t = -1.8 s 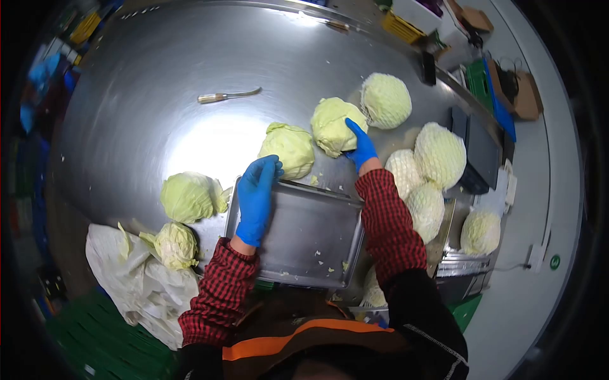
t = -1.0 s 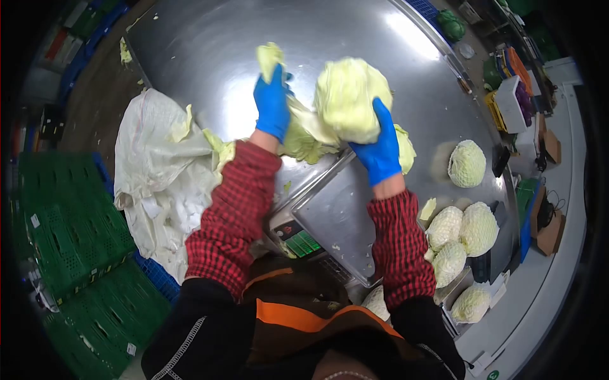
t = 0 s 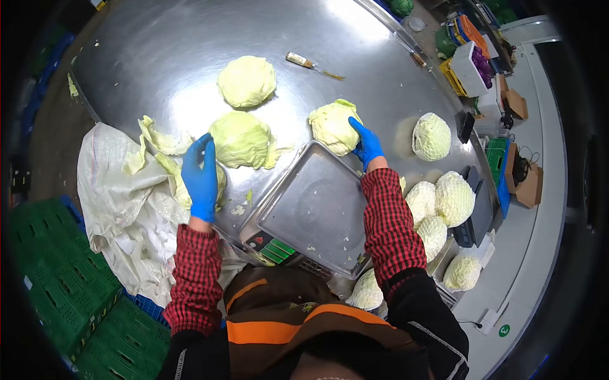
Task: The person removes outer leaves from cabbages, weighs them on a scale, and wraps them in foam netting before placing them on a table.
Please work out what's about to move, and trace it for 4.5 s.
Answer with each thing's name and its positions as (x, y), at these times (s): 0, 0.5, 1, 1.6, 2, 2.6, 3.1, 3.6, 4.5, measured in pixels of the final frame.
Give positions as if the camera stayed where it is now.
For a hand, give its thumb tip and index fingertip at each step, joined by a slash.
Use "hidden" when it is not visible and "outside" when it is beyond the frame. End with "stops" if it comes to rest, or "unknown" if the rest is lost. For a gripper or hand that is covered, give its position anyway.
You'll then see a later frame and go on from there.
large pale cabbage with loose leaf: (335, 126) (368, 197) (343, 222) (357, 236) stops
small pale crinkled cabbage: (198, 185) (203, 181) (176, 177) (310, 217) stops
left hand: (210, 147)/(207, 138) (217, 204)/(189, 179) (144, 200)/(163, 174) (321, 255)/(326, 221) (295, 256)/(291, 236) (296, 259)/(295, 244) (277, 254)/(275, 238) (285, 248)/(285, 234) (229, 262)/(225, 253)
right hand: (352, 120)/(347, 121) (390, 188)/(377, 178) (372, 219)/(385, 203) (376, 244)/(390, 233) (376, 293)/(385, 291) (440, 271)/(449, 266) (384, 279)/(392, 274) (408, 267)/(418, 261) (397, 244)/(414, 224)

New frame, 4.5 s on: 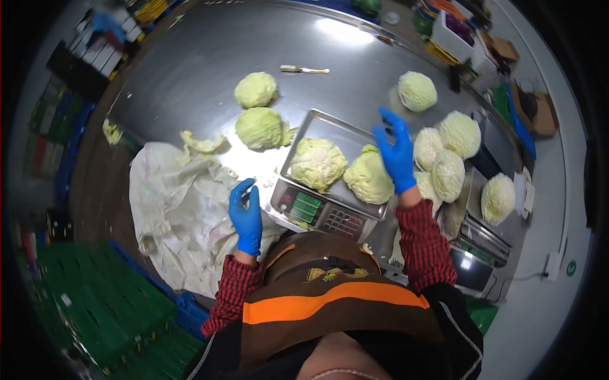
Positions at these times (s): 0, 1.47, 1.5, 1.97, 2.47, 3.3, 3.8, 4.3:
large pale cabbage with loose leaf: (369, 176) (369, 176) (373, 174) (382, 168) (362, 207) (351, 209) (366, 182) (357, 164)
white foam net sleeve: hidden (215, 202) (222, 198) (282, 190) (308, 194) (289, 214) (246, 182) (249, 211)
curled cabbage leaf piece: hidden hidden hidden hidden (333, 178) (308, 194) (159, 134) (142, 117)
left hand: (255, 190)/(251, 183) (218, 203)/(211, 190) (223, 199)/(217, 186) (292, 190)/(292, 179) (331, 198)/(335, 183) (308, 216)/(316, 199) (259, 181)/(254, 160) (227, 167)/(231, 166)
right hand: (377, 132)/(383, 113) (380, 178)/(406, 154) (375, 183)/(403, 155) (369, 187)/(394, 159) (403, 204)/(371, 190) (383, 202)/(358, 191) (399, 184)/(373, 172) (356, 187)/(380, 156)

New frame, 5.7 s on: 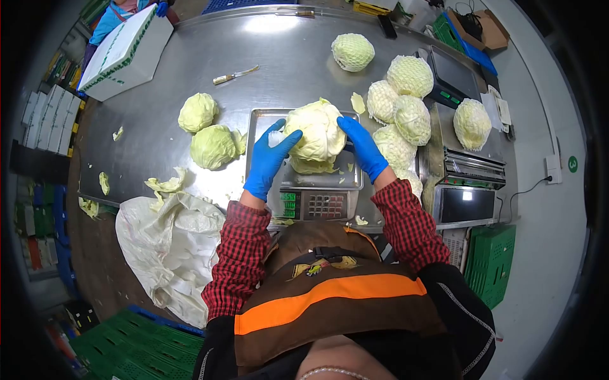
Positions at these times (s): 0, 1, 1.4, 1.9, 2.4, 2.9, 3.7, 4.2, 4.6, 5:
large pale cabbage with loose leaf: (315, 131) (319, 145) (344, 127) (347, 148) (344, 158) stops
small pale crinkled cabbage: (312, 161) (312, 161) (312, 161) (298, 134) (344, 134) (340, 133) stops
white foam net sleeve: (277, 140) (277, 151) (273, 136) (285, 139) (297, 142) (309, 145) (257, 125) (259, 123) (234, 152) (297, 144)
left hand: (299, 135)/(288, 123) (302, 151)/(289, 135) (298, 140)/(282, 125) (296, 151)/(277, 131) (344, 160)/(317, 116) (336, 161)/(307, 114) (264, 172)/(251, 164) (237, 185)/(240, 174) (219, 148)/(213, 140) (273, 156)/(268, 141)
right hand: (342, 121)/(334, 119) (338, 129)/(334, 126) (372, 113)/(353, 111) (366, 133)/(368, 133) (366, 127)/(367, 115) (358, 127)/(361, 113) (285, 146)/(280, 138) (266, 183)/(256, 181) (277, 175)/(269, 171) (298, 155)/(296, 123)

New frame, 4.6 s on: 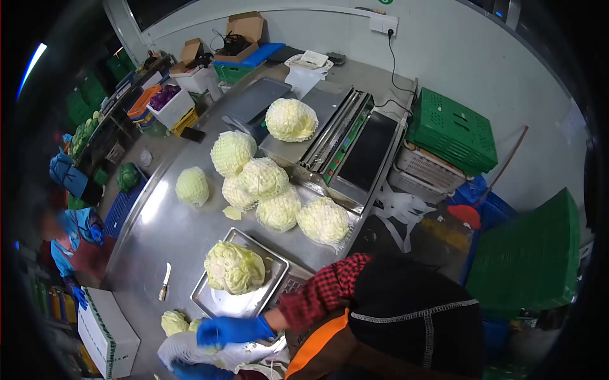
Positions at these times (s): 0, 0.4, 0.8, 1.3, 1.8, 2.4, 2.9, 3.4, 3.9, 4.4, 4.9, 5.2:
large pale cabbage with loose leaf: (244, 273) (244, 273) (244, 273) (244, 273) (244, 273) (249, 272) (253, 272) (237, 265) (206, 213) (209, 221) stops
small pale crinkled cabbage: (229, 265) (229, 265) (229, 265) (229, 265) (229, 265) (237, 264) (284, 283) (262, 279) (197, 202) (200, 201) stops
white foam net sleeve: (183, 349) (190, 323) (185, 281) (172, 263) (224, 255) (244, 263) (278, 276) (261, 273) (203, 204) (206, 210) stops
left hand: (178, 352)/(175, 350) (188, 339)/(183, 333) (171, 323)/(174, 294) (184, 289)/(175, 279) (210, 280)/(209, 277) (218, 273)/(219, 266) (231, 278)/(237, 279) (227, 285)/(227, 278) (185, 212)/(191, 210) (177, 259)/(173, 265) (202, 329)/(184, 346) (202, 368)/(206, 368)
right hand: (204, 341)/(204, 341) (194, 329)/(176, 318) (192, 286)/(174, 270) (172, 252)/(155, 241) (223, 238)/(225, 238) (225, 245)/(223, 251) (241, 252)/(247, 261) (254, 278)/(246, 248) (191, 184)/(197, 183) (196, 193)/(199, 184) (172, 309)/(152, 303) (175, 325)/(163, 333)

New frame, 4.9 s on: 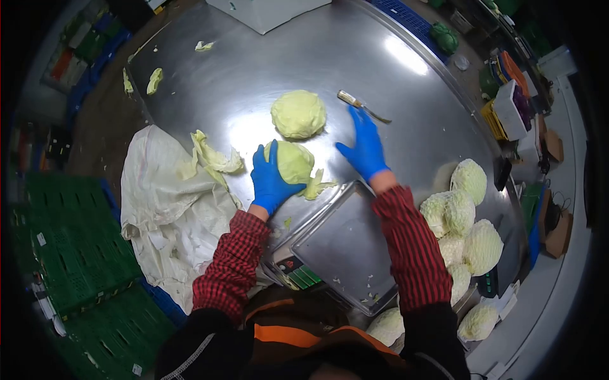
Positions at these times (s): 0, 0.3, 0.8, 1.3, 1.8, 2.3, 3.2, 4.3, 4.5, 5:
pale green round cabbage: (298, 114) (295, 106) (350, 115) (378, 264) (377, 273) (375, 282) stops
greener cabbage: (288, 163) (279, 147) (287, 157) (295, 165) (383, 287) (410, 297) (399, 280) stops
white foam net sleeve: hidden hidden hidden hidden hidden hidden hidden hidden (192, 215) (250, 329)
small cabbage leaf scrap: hidden hidden hidden hidden hidden hidden (349, 107) (240, 118) stops
left hand: (303, 183)/(273, 141) (233, 163)/(232, 156) (287, 162)/(264, 134) (291, 176)/(287, 157) (359, 314)/(381, 323) (412, 322)/(427, 277) (403, 286)/(400, 260) (196, 237)/(188, 233) (205, 224)/(194, 217) (279, 341)/(267, 343)
right hand: (342, 144)/(354, 109) (304, 118)/(290, 94) (375, 120)/(353, 110) (406, 268)/(394, 259) (420, 313)/(412, 284) (434, 325)/(449, 291) (444, 287)/(453, 264) (460, 316)/(463, 296) (424, 322)/(424, 308) (276, 342)/(275, 325)

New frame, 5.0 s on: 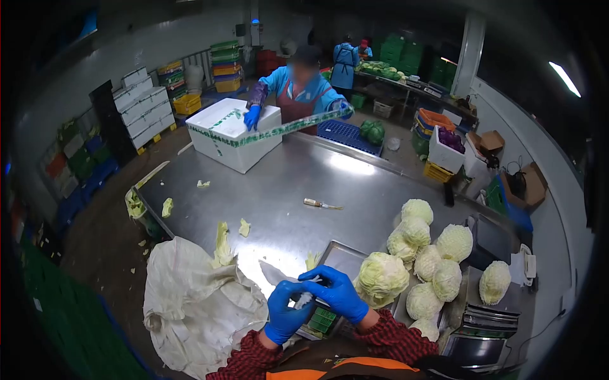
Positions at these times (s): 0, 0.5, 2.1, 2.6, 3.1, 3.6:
white foam net sleeve: (290, 285) (322, 283) (348, 237) (349, 253) (390, 229) (394, 263)
left hand: (312, 296)/(303, 291) (333, 284)/(321, 274) (317, 246)/(327, 247) (363, 278)/(367, 260) (397, 239)/(411, 222) (373, 259)/(375, 254)
right hand: (309, 286)/(304, 276) (338, 281)/(334, 276) (351, 251)/(361, 236) (365, 268)/(360, 258) (392, 237)/(394, 216) (414, 269)/(413, 261)

